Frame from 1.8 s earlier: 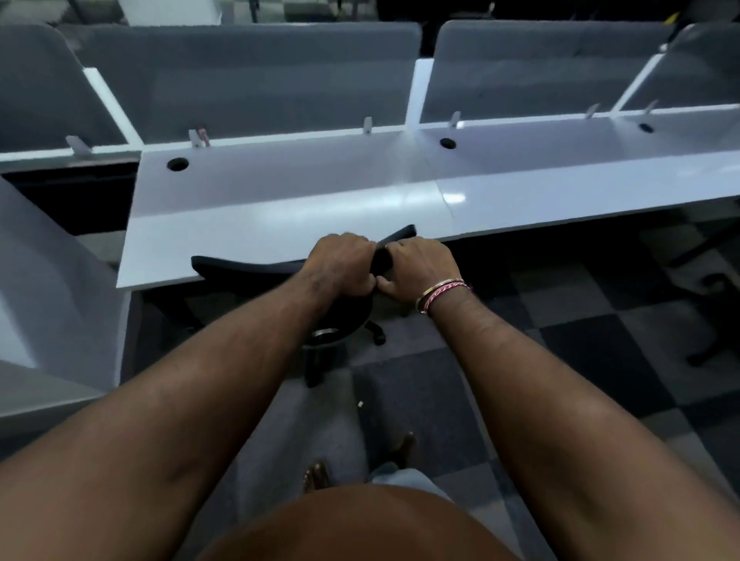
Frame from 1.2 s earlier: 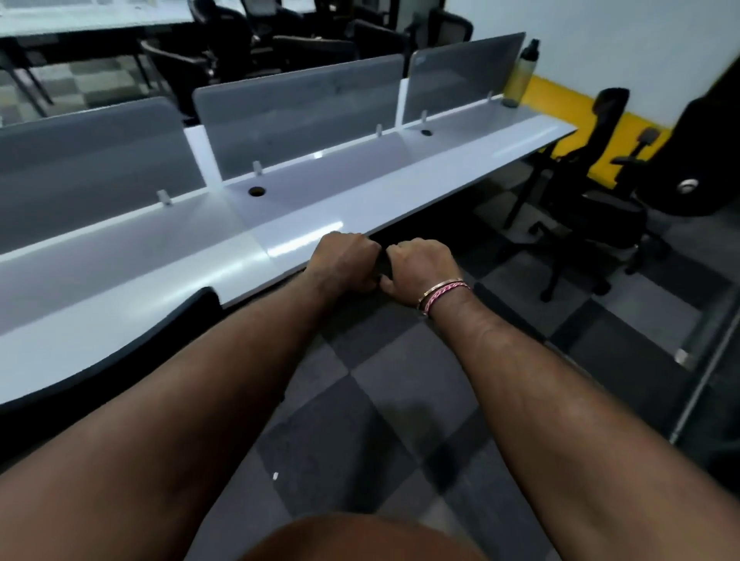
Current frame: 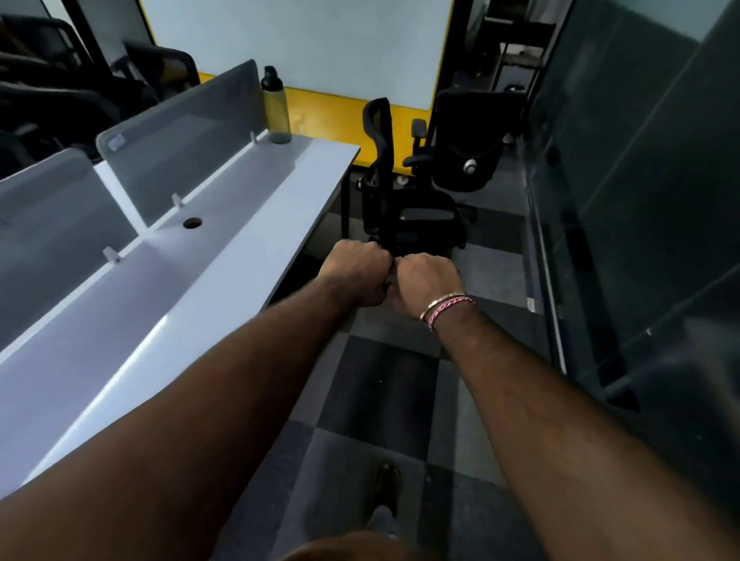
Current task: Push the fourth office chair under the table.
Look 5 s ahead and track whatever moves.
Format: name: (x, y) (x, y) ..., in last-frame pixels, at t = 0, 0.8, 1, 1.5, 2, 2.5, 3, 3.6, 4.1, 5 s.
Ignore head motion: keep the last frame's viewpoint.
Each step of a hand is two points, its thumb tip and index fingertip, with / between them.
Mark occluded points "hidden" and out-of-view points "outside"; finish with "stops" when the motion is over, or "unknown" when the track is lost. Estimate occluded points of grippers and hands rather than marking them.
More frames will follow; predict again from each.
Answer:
black mesh-back office chair: (405, 208) (405, 208) (405, 208) (405, 208) (398, 120) (395, 122) (401, 125) (416, 133) (412, 136) (429, 149)
left hand: (387, 278)/(377, 267) (398, 165)/(394, 162) (385, 146)/(385, 146) (374, 120)/(374, 120) (367, 122)/(371, 117) (364, 125)/(369, 121) (386, 137)/(388, 134) (411, 147)/(412, 144) (400, 153)/(398, 149) (422, 166)/(417, 165)
right hand: (390, 280)/(400, 270) (402, 166)/(407, 165) (390, 152)/(397, 147) (377, 124)/(382, 123) (369, 117)/(374, 117) (368, 122)/(373, 123) (390, 142)/(394, 138) (412, 152)/(416, 145) (400, 149)/(406, 148) (425, 163)/(432, 163)

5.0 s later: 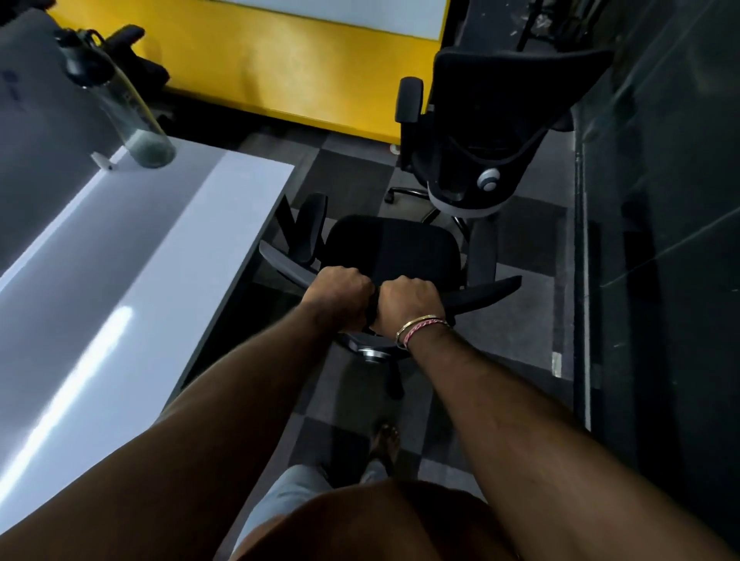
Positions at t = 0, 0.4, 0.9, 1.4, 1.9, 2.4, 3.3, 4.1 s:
black mesh-back office chair: (384, 266) (378, 288) (362, 316) (349, 351) (321, 432) (302, 550) outside outside
left hand: (368, 305)/(358, 299) (358, 370)/(348, 363) (375, 444)/(358, 445) (428, 522)/(415, 527) outside outside outside outside
right hand: (372, 309)/(388, 307) (360, 378)/(381, 371) (380, 453)/(395, 445) (436, 513)/(449, 509) outside outside outside outside

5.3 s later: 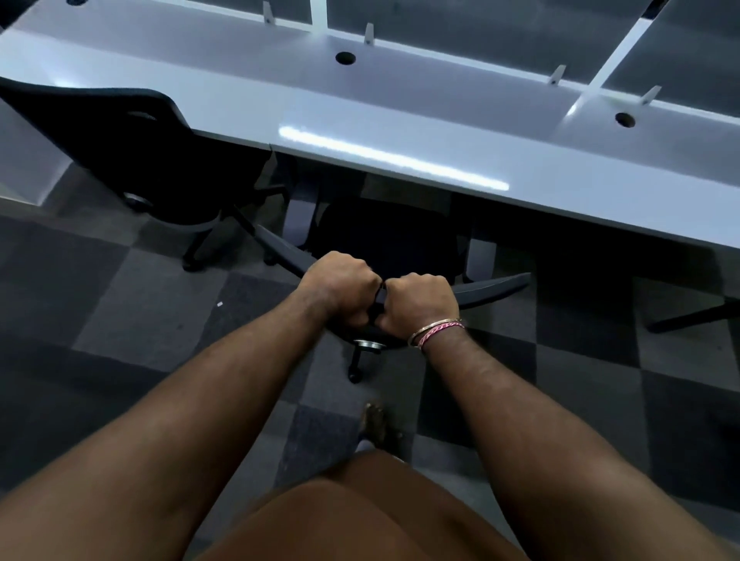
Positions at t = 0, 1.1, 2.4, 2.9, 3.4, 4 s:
black mesh-back office chair: (386, 264) (423, 218) (433, 207) (414, 186) stops
left hand: (372, 303)/(358, 297) (414, 202)/(407, 191) (436, 171)/(437, 159) (508, 200)/(511, 186) outside outside
right hand: (381, 309)/(396, 303) (424, 210)/(441, 203) (443, 182)/(455, 163) (512, 206)/(531, 197) (733, 318)/outside outside

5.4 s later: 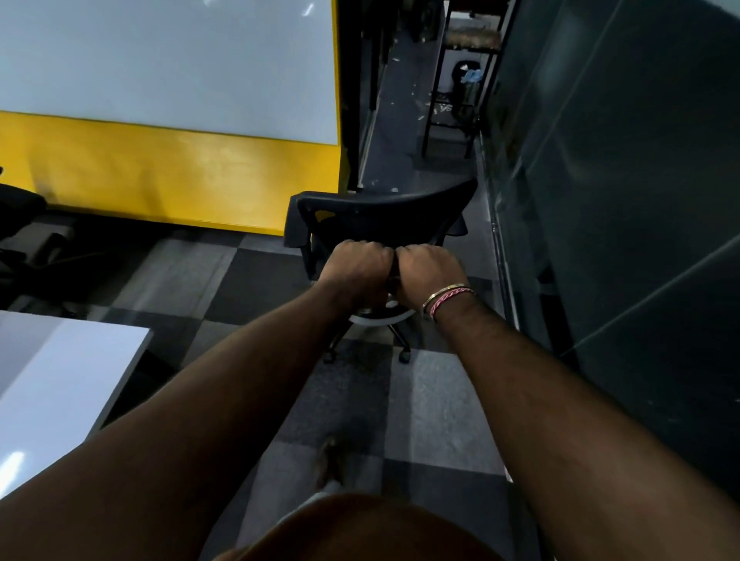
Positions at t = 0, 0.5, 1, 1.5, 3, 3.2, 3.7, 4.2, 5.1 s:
black mesh-back office chair: (382, 231) (393, 246) (373, 252) (373, 253) (345, 351) (342, 380) (346, 458) outside outside
left hand: (394, 281)/(385, 262) (396, 208)/(390, 195) (390, 209)/(382, 208) (395, 220)/(385, 220) (408, 387)/(393, 393) (418, 428)/(404, 437) (442, 553)/(424, 560) outside outside
right hand: (391, 278)/(401, 266) (397, 206)/(402, 200) (392, 210)/(401, 205) (395, 223)/(403, 216) (415, 390)/(420, 378) (425, 428)/(432, 418) (445, 549)/(449, 530) outside outside

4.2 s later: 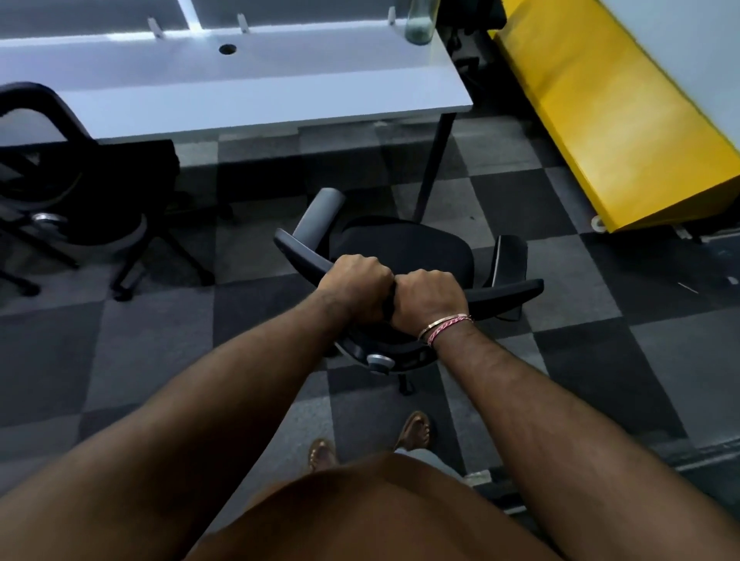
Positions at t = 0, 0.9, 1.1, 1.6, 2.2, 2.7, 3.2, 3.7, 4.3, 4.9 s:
black mesh-back office chair: (395, 268) (422, 277) (423, 267) (402, 227) (351, 181) (354, 144) (365, 111) (354, 105) (350, 109) (350, 109)
left hand: (386, 295)/(376, 289) (434, 305)/(422, 308) (436, 300)/(425, 301) (415, 242)/(405, 243) (350, 184)/(340, 184) (350, 138)/(343, 137) (358, 86)/(354, 83) (347, 73)/(343, 69) (352, 69)/(346, 63) (392, 44)/(388, 34)
right hand: (391, 298)/(404, 299) (442, 305)/(452, 299) (446, 300)/(455, 294) (424, 243)/(431, 237) (358, 192)/(368, 187) (364, 143)/(370, 136) (373, 91)/(377, 82) (362, 77)/(363, 69) (358, 68)/(362, 56) (394, 40)/(403, 28)

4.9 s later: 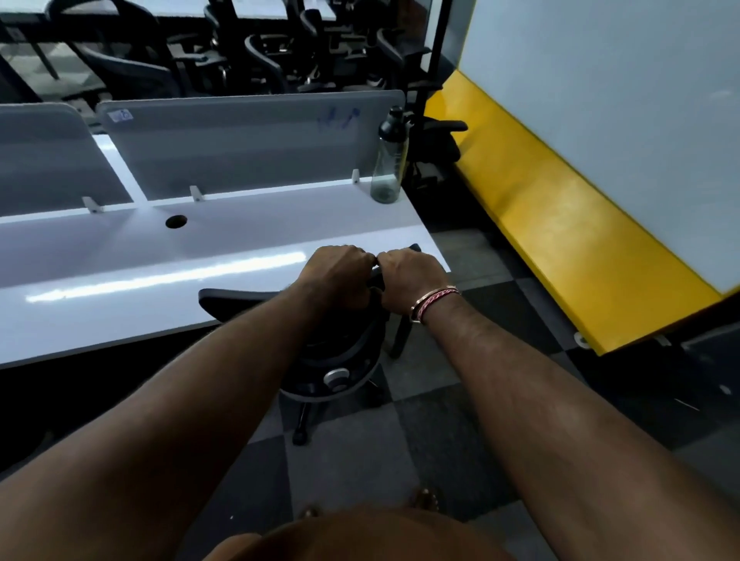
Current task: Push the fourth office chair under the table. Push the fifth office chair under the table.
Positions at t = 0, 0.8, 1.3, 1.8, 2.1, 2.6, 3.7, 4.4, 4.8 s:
left hand: (372, 285)/(365, 268) (571, 253)/(564, 235) (562, 190)/(554, 180) (528, 148)/(522, 144) (514, 128)/(509, 126) (449, 156)/(442, 156) (170, 313)/(156, 325) outside outside
right hand: (374, 282)/(383, 266) (565, 252)/(574, 235) (560, 189)/(568, 180) (529, 148)/(536, 142) (516, 126)/(520, 124) (453, 154)/(444, 151) (166, 314)/(160, 306) outside outside

